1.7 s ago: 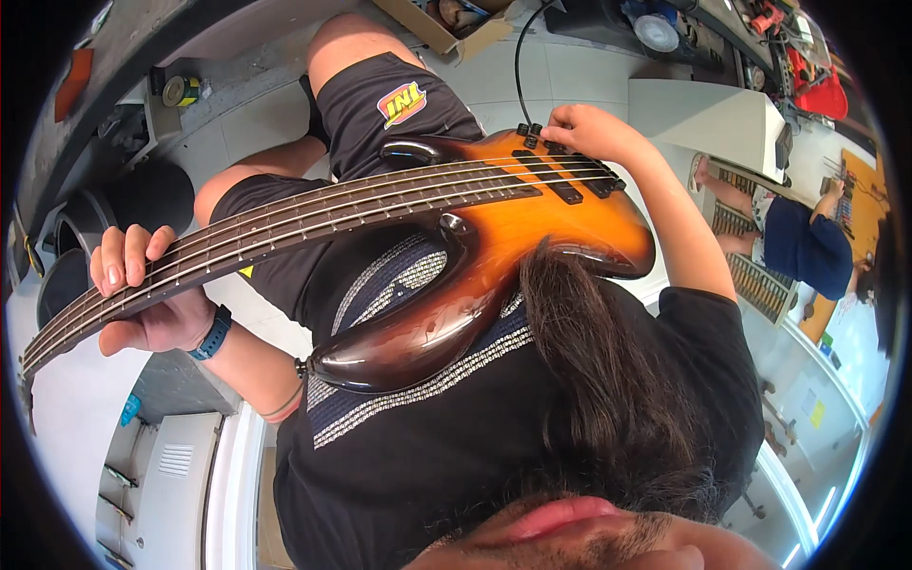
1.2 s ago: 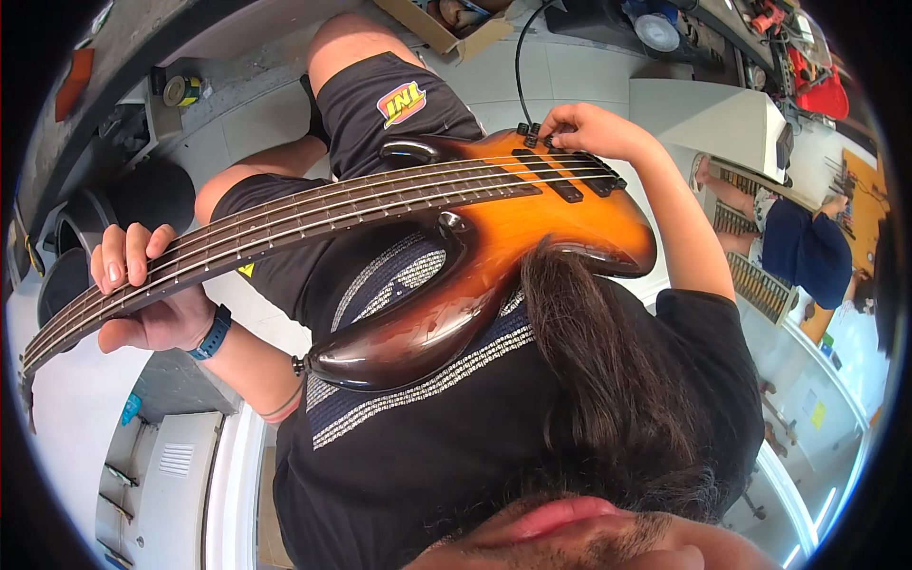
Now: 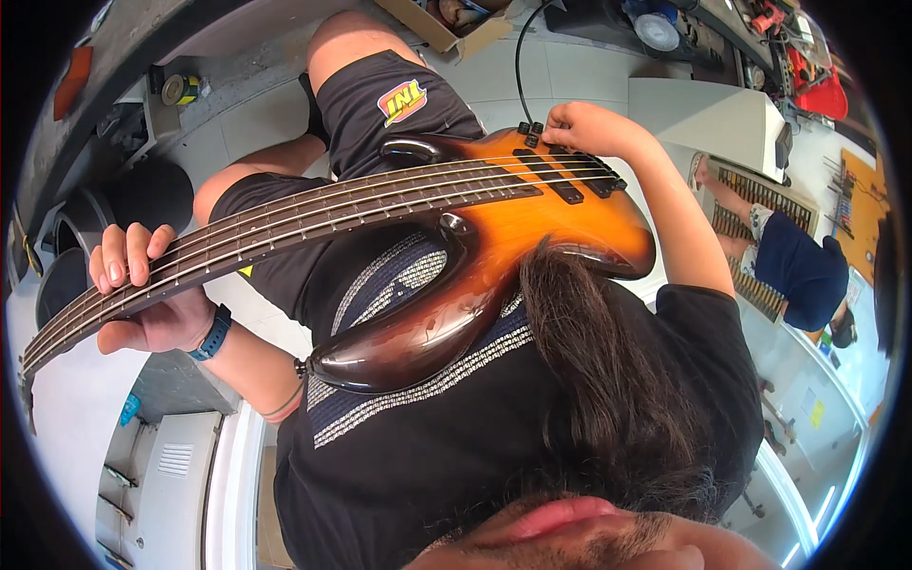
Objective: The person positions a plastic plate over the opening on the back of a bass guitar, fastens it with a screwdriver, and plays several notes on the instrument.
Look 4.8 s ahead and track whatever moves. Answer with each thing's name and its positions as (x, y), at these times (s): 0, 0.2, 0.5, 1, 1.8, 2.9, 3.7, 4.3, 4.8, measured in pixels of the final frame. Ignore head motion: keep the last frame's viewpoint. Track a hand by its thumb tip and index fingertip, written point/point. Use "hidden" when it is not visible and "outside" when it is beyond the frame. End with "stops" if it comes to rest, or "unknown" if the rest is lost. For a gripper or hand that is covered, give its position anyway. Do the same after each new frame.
right hand: (545, 135)/(555, 136) (548, 132)/(558, 135) (568, 143)/(570, 140) (546, 129)/(548, 130) (555, 98)/(550, 90) (526, 121)/(517, 119) (530, 138)/(525, 134) (507, 139)/(492, 133) (525, 118)/(539, 124)

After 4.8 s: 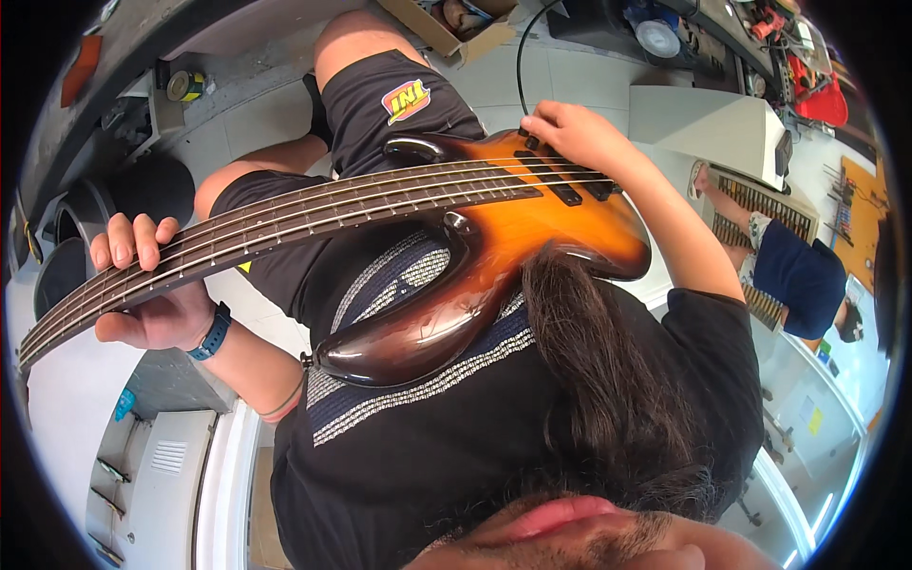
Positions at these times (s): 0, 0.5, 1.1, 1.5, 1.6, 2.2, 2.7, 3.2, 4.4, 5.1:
sunburst bass guitar: (437, 188) (382, 214) (426, 62) outside outside (419, 177) (299, 174) (292, 149) (302, 139) (367, 134)
left hand: (105, 357)/(107, 270) (176, 306)/(205, 197) (124, 214)/(166, 86) (131, 46)/outside (116, 73)/outside (296, 207)/(291, 178) unknown
right hand: (526, 122)/(540, 129) (579, 127)/(575, 123) (703, 108)/(664, 88) (702, 3)/outside (709, 21)/(675, 4) (629, 181)/(630, 170) (506, 155)/(472, 150) (518, 157)/(478, 150) (512, 146)/(474, 146) (418, 159)/(427, 109)

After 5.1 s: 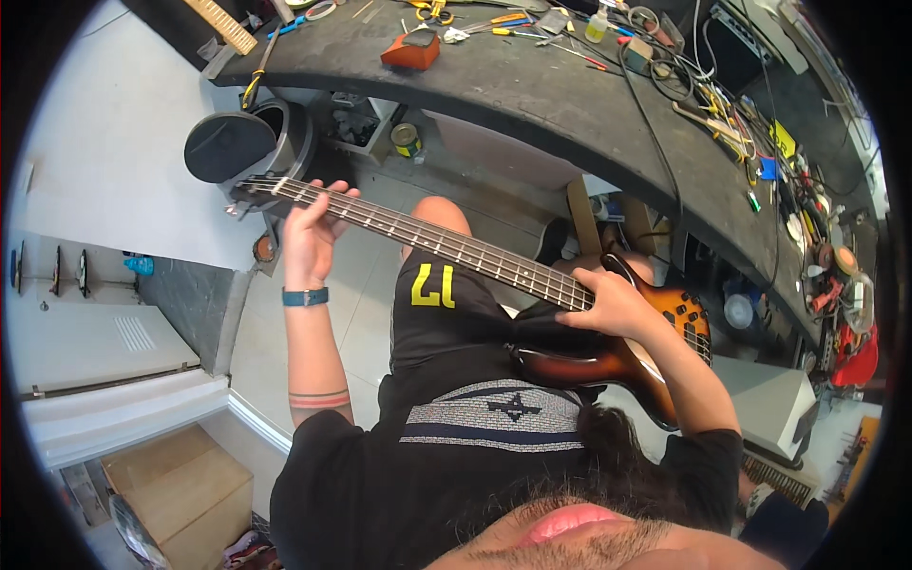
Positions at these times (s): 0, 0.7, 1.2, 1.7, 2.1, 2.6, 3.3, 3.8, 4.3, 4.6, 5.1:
sunburst bass guitar: (549, 286) (547, 286) (574, 300) (576, 301) (573, 302) (558, 287) (549, 279) stops
small hex key: hidden hidden hidden hidden hidden (349, 70) (318, 162) (332, 158) stops
left hand: (321, 195)/(321, 181) (394, 205)/(397, 212) (441, 13)/(450, 13) (456, 7)/(456, 6) outside (337, 54)/(337, 48) (320, 157)/(317, 150) (332, 160)/(331, 152) stops
right hand: (562, 321)/(580, 296) (559, 313)/(571, 279) (522, 290)/(524, 256) (524, 289)/(527, 257) (520, 289)/(521, 257) (526, 290)/(518, 240) stops

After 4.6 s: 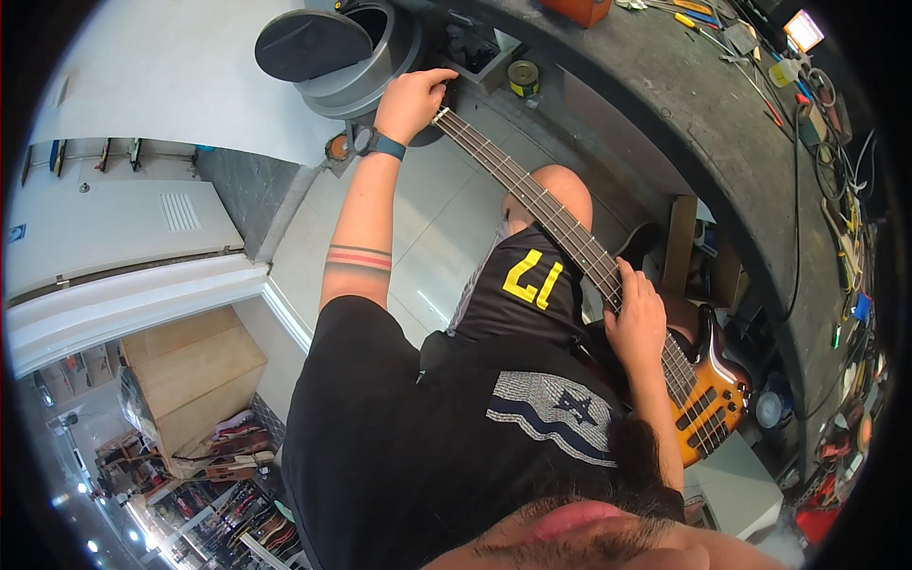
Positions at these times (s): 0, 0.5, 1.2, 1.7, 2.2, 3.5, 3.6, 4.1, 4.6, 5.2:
small hex key: (447, 83) (444, 82) (426, 98) (430, 97) (426, 100) (415, 101) (414, 100) (408, 100) (419, 102) (402, 64)
left hand: (442, 86)/(453, 74) (439, 85)/(446, 76) (425, 90)/(424, 88) (429, 86)/(429, 86) (425, 89)/(424, 95) (415, 91)/(407, 102) (413, 90)/(405, 99) (405, 99)/(406, 101) (424, 102)/(422, 102) (407, 62)/(411, 59)

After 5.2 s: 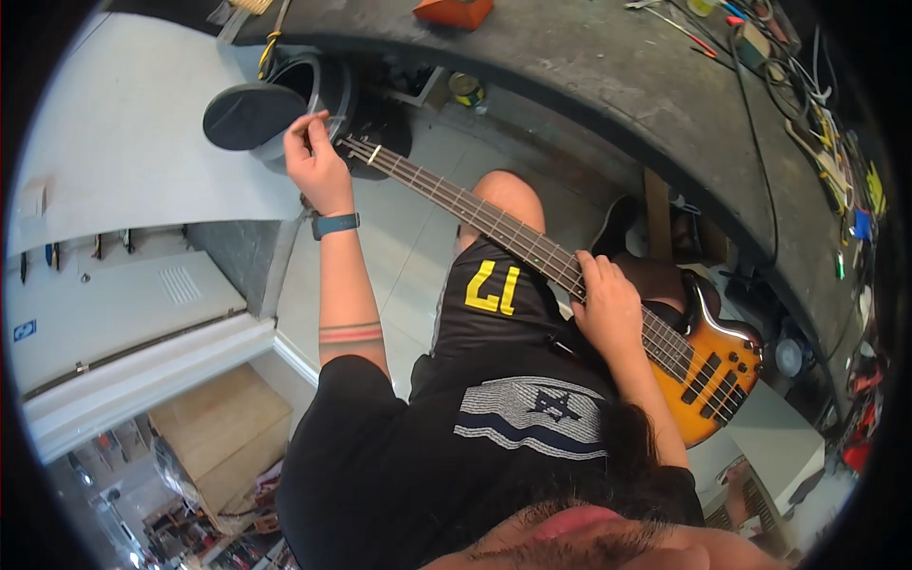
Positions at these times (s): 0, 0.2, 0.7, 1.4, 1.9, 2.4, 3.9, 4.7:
sunburst bass guitar: (620, 313) (633, 324) (658, 339) (645, 329) (645, 330) (637, 325) (717, 147) (720, 140)
small hex key: (325, 118) (520, 41) hidden hidden hidden hidden hidden hidden
black instrument cable: (768, 185) (768, 185) (768, 185) (768, 185) (835, 328) (812, 281) hidden hidden
left hand: (328, 116)/(332, 111) (499, 44)/(502, 25) (633, 161)/(651, 139) (569, 308)/(616, 247) (589, 313)/(647, 274) (594, 300)/(624, 291) (668, 111)/(702, 106) (674, 95)/(705, 91)
right hand: (577, 302)/(584, 254) (572, 296)/(589, 254) (574, 323)/(581, 313) (727, 305)/(736, 291) (862, 313)/(869, 303) (777, 369)/(772, 373) (849, 270)/(823, 253) (850, 249)/(831, 239)

